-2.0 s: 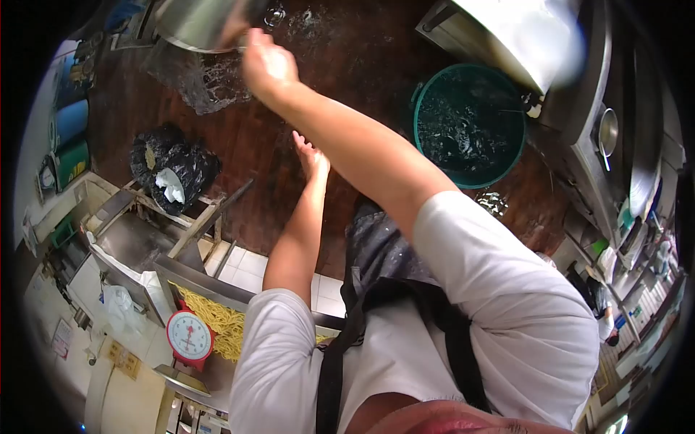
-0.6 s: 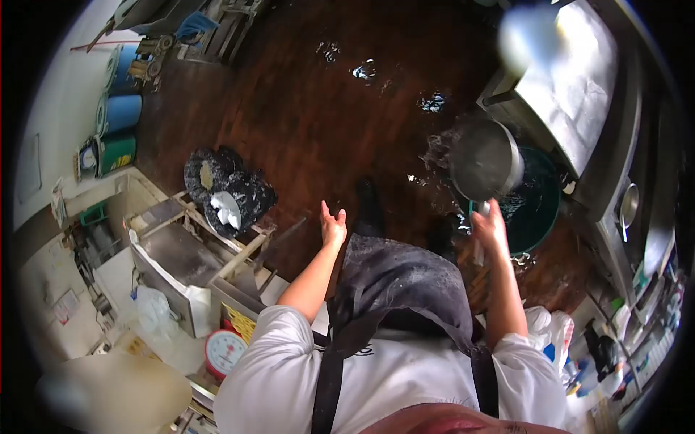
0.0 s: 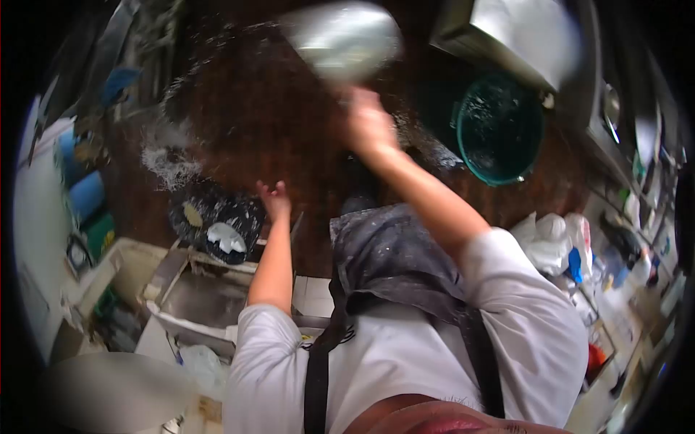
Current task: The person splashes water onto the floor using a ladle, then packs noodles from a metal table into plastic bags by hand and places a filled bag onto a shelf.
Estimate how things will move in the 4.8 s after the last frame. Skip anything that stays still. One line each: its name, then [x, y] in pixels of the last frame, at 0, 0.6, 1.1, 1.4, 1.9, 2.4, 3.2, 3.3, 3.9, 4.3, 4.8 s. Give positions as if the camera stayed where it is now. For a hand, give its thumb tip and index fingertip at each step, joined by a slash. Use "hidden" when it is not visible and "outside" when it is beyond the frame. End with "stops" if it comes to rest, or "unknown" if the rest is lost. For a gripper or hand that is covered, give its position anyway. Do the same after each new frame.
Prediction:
steel water ladle: [345, 41] [477, 117] [498, 119] [339, 89] [235, 69] [505, 123] [454, 109] [383, 96] [267, 67] [507, 117] [472, 118]
left hand: [281, 183]/[259, 182] [319, 211]/[293, 208] [319, 209]/[293, 205] [280, 217]/[260, 216] [266, 218]/[246, 220] [362, 190]/[337, 182] [314, 202]/[291, 197] [294, 209]/[273, 205] [267, 211]/[247, 211] [343, 197]/[317, 191] [375, 200]/[350, 193]
right hand: [357, 113]/[355, 106] [473, 138]/[477, 135] [495, 158]/[496, 149] [335, 152]/[340, 140] [269, 127]/[273, 115] [494, 143]/[500, 142] [454, 157]/[458, 148] [373, 152]/[384, 139] [283, 130]/[286, 124] [499, 145]/[507, 143] [470, 136]/[471, 131]

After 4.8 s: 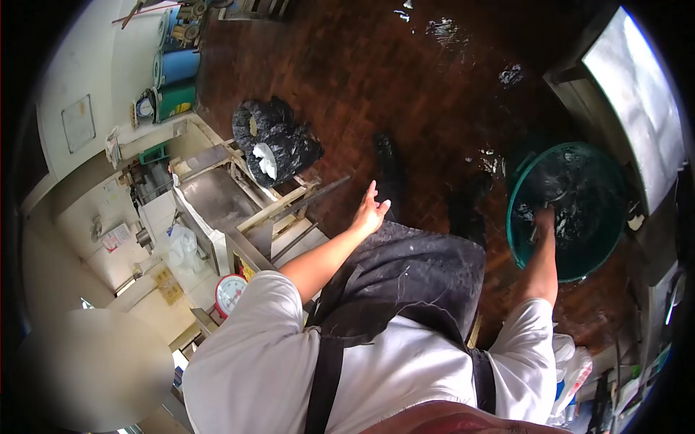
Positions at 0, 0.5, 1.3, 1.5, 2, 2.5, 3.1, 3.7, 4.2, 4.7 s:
steel water ladle: [552, 187] [550, 186] [369, 30] [560, 209] [554, 184] [561, 201] [328, 77] [264, 106] [283, 27] [319, 21]
left hand: [388, 203]/[370, 181] [350, 180]/[333, 159] [291, 162]/[281, 153] [330, 168]/[313, 153] [395, 197]/[377, 174] [378, 177]/[363, 156] [264, 160]/[261, 156] [283, 160]/[283, 169] [304, 148]/[301, 156] [267, 154]/[259, 154]
right hand: [539, 204]/[543, 200] [511, 237]/[529, 223] [358, 117]/[380, 92] [529, 242]/[546, 237] [554, 201]/[556, 201] [544, 248]/[550, 244] [339, 117]/[349, 102] [278, 109]/[283, 105] [295, 24]/[298, 21] [326, 53]/[332, 52]

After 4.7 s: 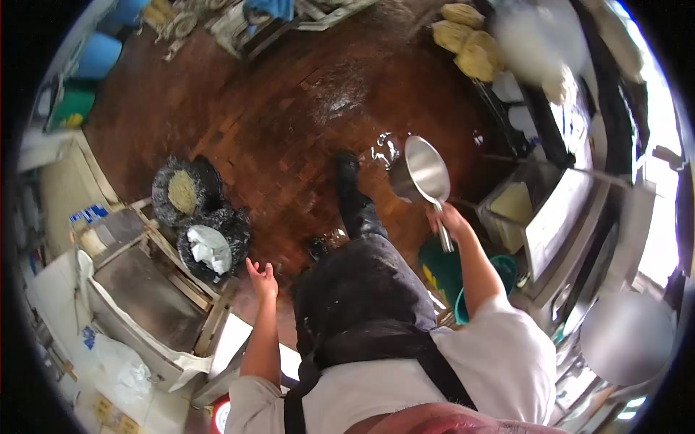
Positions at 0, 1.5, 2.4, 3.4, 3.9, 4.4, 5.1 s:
steel water ladle: [420, 171] [494, 283] [296, 190] [501, 228] [475, 282] [479, 270] [427, 263]
left hand: [269, 265]/[247, 260] [387, 288]/[375, 268] [283, 301]/[261, 297] [324, 281]/[300, 269] [386, 288]/[371, 273] [407, 300]/[396, 284] [365, 315]/[344, 305]
right hand: [428, 212]/[430, 212] [484, 309]/[488, 302] [321, 218]/[321, 214] [489, 265]/[489, 260] [476, 292]/[475, 294] [471, 288]/[474, 284] [436, 299]/[433, 289]

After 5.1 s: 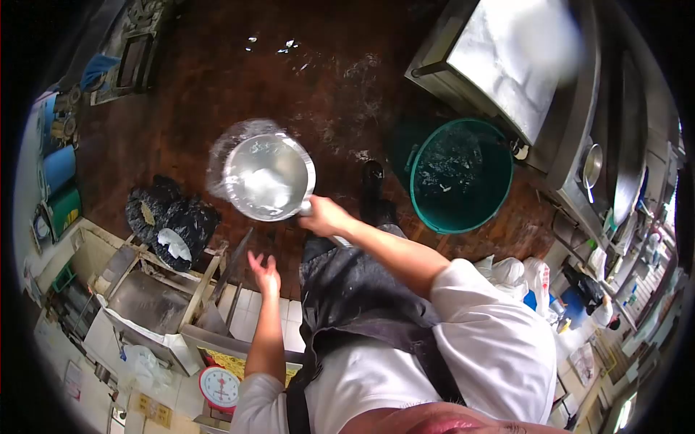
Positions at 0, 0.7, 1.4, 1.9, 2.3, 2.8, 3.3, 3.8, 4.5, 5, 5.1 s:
steel water ladle: [268, 177] [371, 31] [439, 165] [450, 162] [395, 153] [261, 160] [375, 85] [550, 92] [535, 329] hidden hidden
left hand: [271, 257]/[250, 252] [284, 238]/[258, 230] [295, 235]/[272, 226] [286, 237]/[266, 227] [269, 246]/[251, 238] [249, 285]/[229, 282] [274, 234]/[251, 225] [284, 228]/[253, 218] [286, 347]/[256, 343] [314, 396]/[305, 395] [315, 394]/[307, 393]
right hand: [307, 219]/[308, 205] [399, 91]/[385, 92] [441, 179]/[443, 181] [445, 197]/[449, 193] [409, 206]/[416, 198] [271, 199]/[273, 198] [396, 142]/[391, 138] [529, 116]/[530, 123] [310, 307]/[284, 294] [303, 411]/[292, 408] [301, 412]/[289, 412]

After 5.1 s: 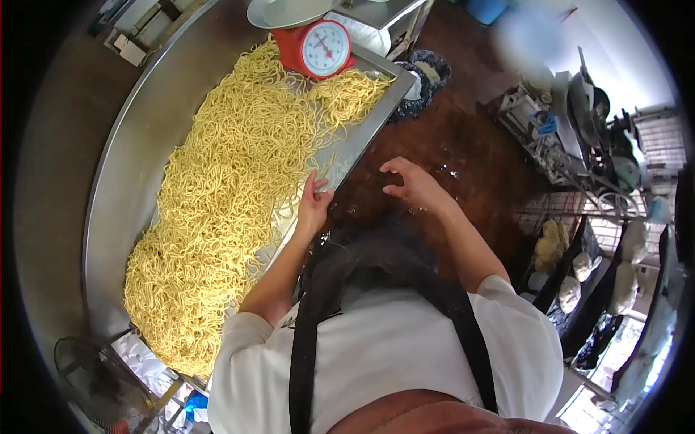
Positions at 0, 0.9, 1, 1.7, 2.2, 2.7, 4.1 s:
white plastic bag: hidden hidden hidden outside outside [319, 97] [237, 328]
left hand: [331, 190]/[314, 170] [301, 222]/[273, 215] [300, 211]/[274, 203] [356, 95]/[342, 95] [364, 55]/[350, 60] [308, 124]/[301, 128] [234, 338]/[235, 334]
right hand: [388, 188]/[387, 170] [321, 154]/[309, 146] [323, 123]/[315, 116] outside outside [379, 107]/[367, 103] [234, 335]/[222, 335]

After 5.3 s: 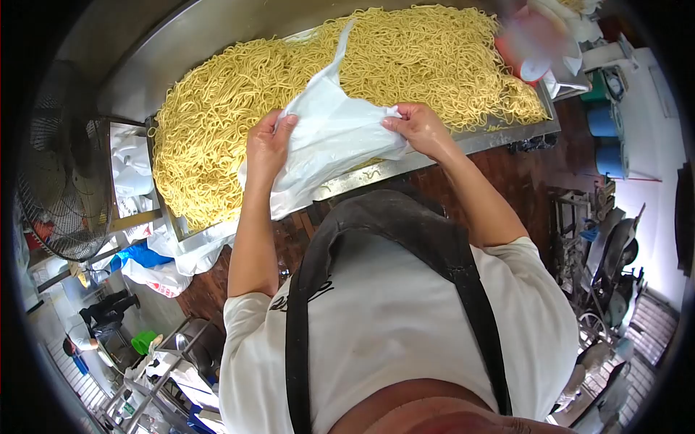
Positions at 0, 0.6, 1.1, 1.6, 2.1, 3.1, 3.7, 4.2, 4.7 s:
white plastic bag: [324, 130] [323, 125] [329, 116] [337, 107] [328, 118] [267, 138] [267, 145] [285, 31] [329, 25]
handful of yellow noodles: hidden hidden hidden hidden hidden hidden [366, 58] [447, 25] [379, 85]
left hand: [294, 116]/[292, 118] [299, 119]/[275, 113] [296, 126]/[298, 122] [317, 128]/[311, 116] [302, 146]/[299, 149] [227, 191]/[230, 180] [222, 185]/[226, 176] [274, 15]/[268, 17] [348, 42]/[336, 42]
right hand: [384, 124]/[385, 122] [363, 117]/[380, 122] [384, 119]/[396, 122] [364, 114]/[351, 79] [379, 41]/[368, 23] [394, 82]/[381, 52] [379, 47]/[377, 39] [464, 30]/[458, 25] [376, 94]/[351, 93]

